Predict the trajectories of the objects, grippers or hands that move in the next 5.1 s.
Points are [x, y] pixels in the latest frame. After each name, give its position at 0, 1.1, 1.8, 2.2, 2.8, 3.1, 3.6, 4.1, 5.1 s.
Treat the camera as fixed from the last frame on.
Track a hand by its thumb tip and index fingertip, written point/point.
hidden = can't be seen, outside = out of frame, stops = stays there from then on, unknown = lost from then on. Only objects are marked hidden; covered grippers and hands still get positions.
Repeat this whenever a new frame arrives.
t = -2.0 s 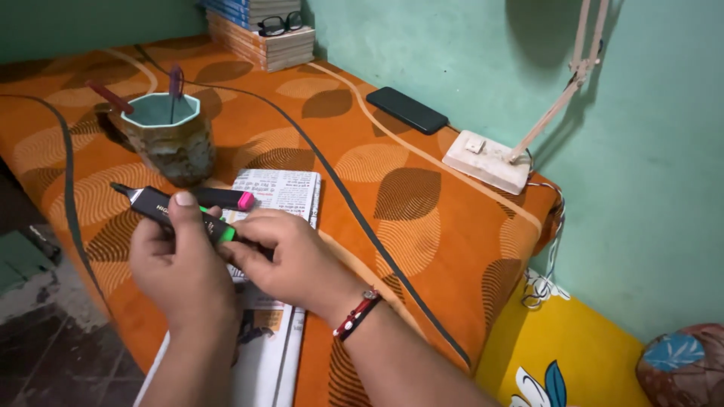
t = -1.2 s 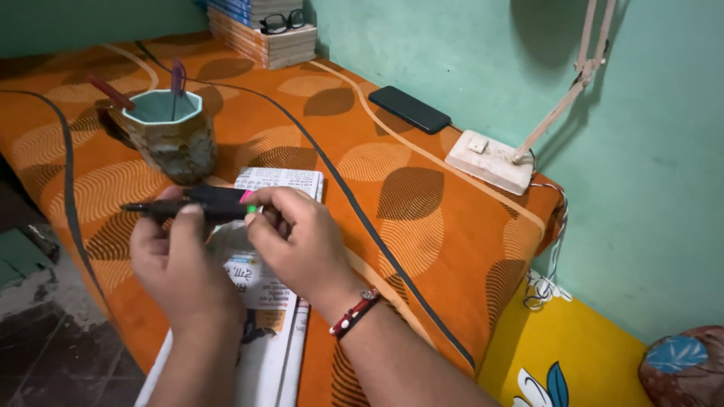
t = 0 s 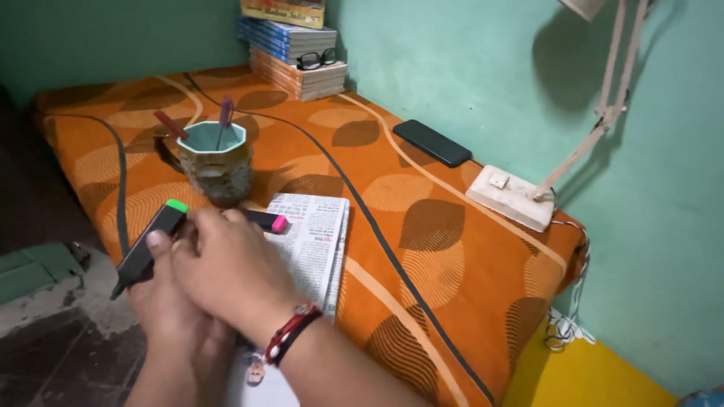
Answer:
black highlighter with green end: [149, 246] [131, 203] [153, 186] [198, 222] [210, 227] [214, 230] [211, 229] [191, 236] [198, 233]
clear ballpoint pen: [222, 130] hidden [303, 225] [292, 189] [303, 185] [302, 207] [292, 219] [303, 204] [338, 201]
purple pen cap: [226, 112] hidden hidden [302, 157] [300, 172] [296, 200] [288, 216] [273, 190] [289, 200]
left hand: [157, 230]/[186, 228] [127, 195]/[124, 194] [139, 177]/[147, 191] [183, 211]/[203, 226] [212, 218]/[207, 221] [212, 221]/[213, 228] [214, 221]/[202, 225] [201, 225]/[128, 238] [223, 213]/[234, 219]
right hand: [180, 238]/[199, 234] [219, 120]/[235, 103] [323, 167]/[328, 172] [303, 170]/[296, 160] [303, 185]/[284, 188] [303, 206]/[303, 197] [294, 223]/[306, 209] [290, 208]/[281, 182] [309, 196]/[296, 192]

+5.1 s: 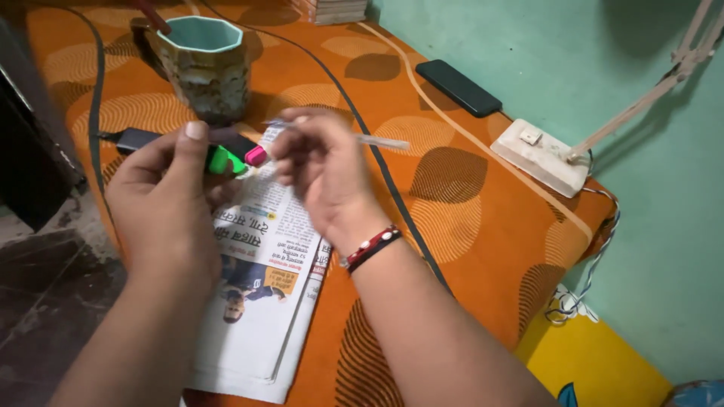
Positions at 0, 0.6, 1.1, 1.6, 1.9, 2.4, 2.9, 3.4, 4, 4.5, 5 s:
black highlighter with green end: [164, 147] [164, 148] [190, 152] [194, 152] [194, 152] [192, 151] [177, 155] [172, 144] [183, 133] [162, 144] [177, 154]
clear ballpoint pen: [339, 136] [308, 167] [315, 155] [312, 134] [311, 135] [310, 132] [319, 136] [287, 153] [298, 163] [269, 180] [284, 157]
purple pen cap: [281, 124] [266, 130] hidden hidden hidden hidden hidden hidden hidden hidden hidden
left hand: [196, 126]/[211, 138] [218, 144]/[207, 127] [231, 162]/[141, 113] [221, 175]/[147, 107] [226, 177]/[145, 107] [227, 175]/[144, 107] [194, 176]/[129, 114] [219, 171]/[72, 124] [190, 138]/[178, 123] [175, 159]/[136, 137] [185, 178]/[158, 124]
right hand: [305, 121]/[290, 116] [267, 141]/[268, 124] [266, 142]/[260, 121] [260, 154]/[256, 152] [259, 152]/[257, 153] [256, 152]/[256, 151] [277, 141]/[270, 133] [234, 145]/[224, 126] [235, 148]/[239, 116] [197, 177]/[197, 138] [247, 150]/[243, 129]

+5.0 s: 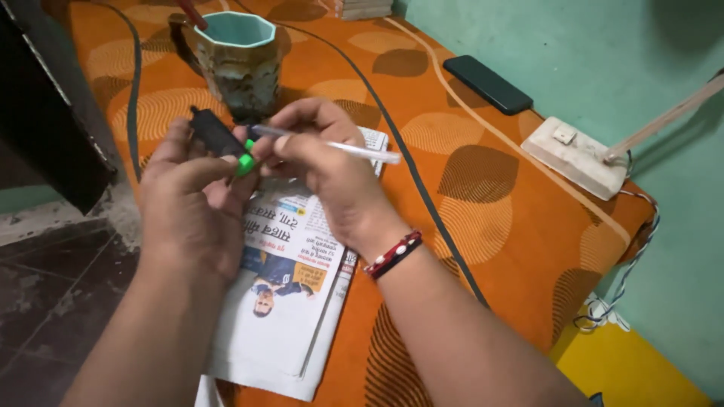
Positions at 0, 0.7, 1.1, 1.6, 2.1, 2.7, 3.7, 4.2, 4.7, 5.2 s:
black highlighter with green end: [219, 139] [210, 133] [202, 134] [199, 133] [197, 131] [210, 129] [207, 134] [211, 136] [218, 137] [230, 125]
clear ballpoint pen: [326, 144] [316, 150] [298, 173] [286, 181] [300, 164] [302, 176] [307, 156] [313, 147] [317, 153] [312, 163]
left hand: [228, 162]/[201, 109] [234, 167]/[162, 110] [227, 167]/[159, 113] [225, 164]/[154, 117] [218, 163]/[158, 117] [233, 167]/[173, 107] [226, 163]/[174, 119] [228, 166]/[182, 118] [234, 166]/[188, 113] [248, 161]/[193, 101]
right hand: [290, 136]/[286, 115] [269, 152]/[269, 150] [250, 171]/[248, 164] [247, 175]/[248, 169] [252, 170]/[251, 163] [253, 173]/[253, 168] [264, 158]/[263, 151] [274, 152]/[273, 143] [276, 154]/[276, 150] [268, 171]/[276, 165]

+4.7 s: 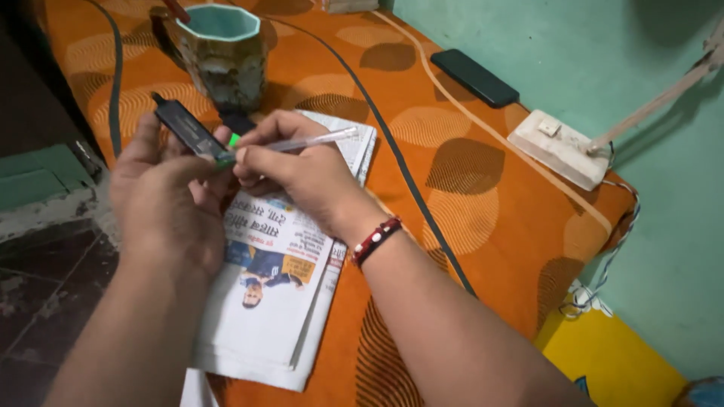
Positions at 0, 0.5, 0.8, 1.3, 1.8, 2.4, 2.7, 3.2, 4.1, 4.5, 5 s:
black highlighter with green end: [190, 130] [202, 118] [187, 104] [197, 98] [196, 92] [190, 85] [192, 76] [223, 76] [243, 87] [236, 98] [242, 72]
clear ballpoint pen: [292, 145] [286, 155] [283, 132] [281, 147] [279, 151] [282, 146] [281, 137] [273, 144] [282, 149] [279, 174] [285, 162]
left hand: [207, 159]/[159, 106] [222, 154]/[162, 93] [212, 146]/[160, 86] [191, 123]/[178, 104] [194, 129]/[170, 102] [194, 126]/[168, 100] [182, 112]/[165, 95] [183, 129]/[190, 107] [201, 130]/[211, 104] [189, 142]/[201, 115] [207, 114]/[210, 90]
right hand: [249, 147]/[250, 143] [241, 164]/[249, 158] [234, 151]/[240, 148] [229, 140]/[231, 133] [232, 145]/[234, 133] [231, 141]/[231, 130] [227, 131]/[230, 118] [213, 130]/[221, 119] [218, 127]/[227, 111] [218, 155]/[219, 134] [224, 128]/[229, 114]

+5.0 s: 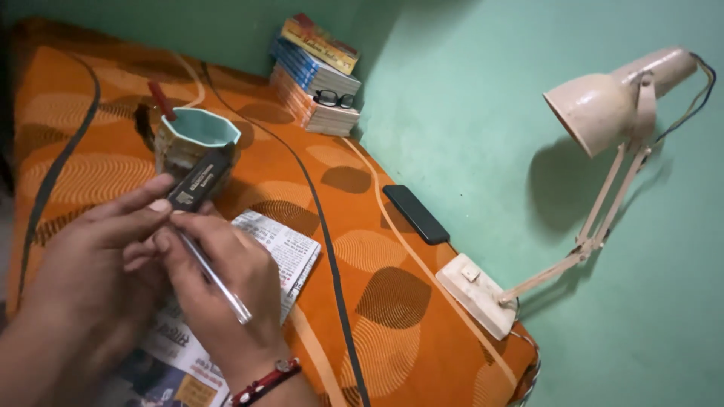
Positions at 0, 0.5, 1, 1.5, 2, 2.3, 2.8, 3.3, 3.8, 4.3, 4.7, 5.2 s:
black highlighter with green end: [201, 180] [230, 159] [230, 155] [228, 160] [253, 167] [243, 164] [241, 165] [238, 162] [243, 164] [232, 168] [252, 164] [236, 189]
clear ballpoint pen: [209, 271] [224, 254] [225, 242] [216, 249] [235, 241] [234, 243] [232, 242] [235, 244] [239, 247] [255, 230] [264, 221] [255, 224]
left hand: [156, 204]/[169, 181] [191, 199]/[199, 173] [172, 200]/[185, 170] [170, 190]/[182, 169] [186, 183]/[206, 176] [190, 186]/[205, 176] [191, 189]/[201, 179] [191, 200]/[198, 177] [196, 199]/[198, 179] [112, 161]/[182, 176] [56, 147]/[185, 179] [63, 158]/[178, 176]
right hand: [160, 233]/[172, 219] [195, 222]/[203, 213] [188, 212]/[198, 205] [190, 212]/[199, 203] [210, 198]/[217, 190] [207, 200]/[217, 191] [206, 204]/[218, 198] [208, 207]/[221, 209] [210, 214]/[221, 213] [224, 208]/[225, 214] [239, 198]/[238, 208] [230, 199]/[220, 191]

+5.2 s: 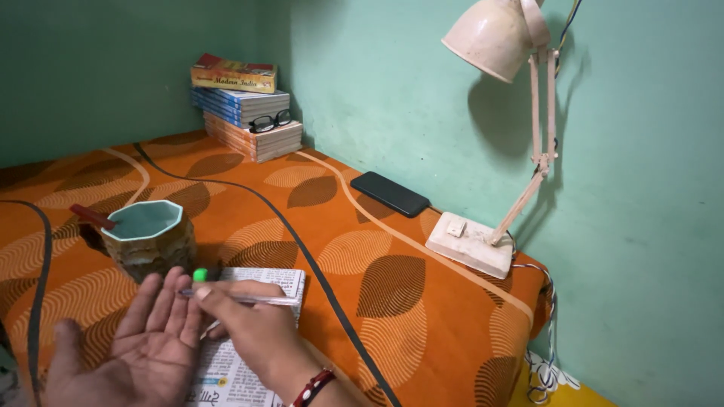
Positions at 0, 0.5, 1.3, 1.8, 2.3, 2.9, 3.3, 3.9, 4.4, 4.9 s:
black highlighter with pink end: hidden hidden [188, 315] [165, 306] [176, 290] [161, 293] [149, 300] stops
clear ballpoint pen: [241, 297] [242, 301] [219, 322] [196, 339] [227, 318] [236, 318] [232, 321] stops
left hand: [48, 323]/[160, 282] [55, 316]/[161, 280] [15, 342]/[133, 289] outside/[71, 333] outside/[80, 328] [156, 301]/[174, 294] [156, 303]/[169, 280] [177, 304]/[173, 281] stops
right hand: [207, 289]/[198, 283] [208, 287]/[208, 270] [203, 320]/[216, 296] [180, 346]/[179, 309] [199, 308]/[209, 306] [190, 309]/[207, 304] [197, 304]/[208, 300] [191, 308]/[206, 300] [194, 308]/[207, 296] [189, 313]/[191, 287]

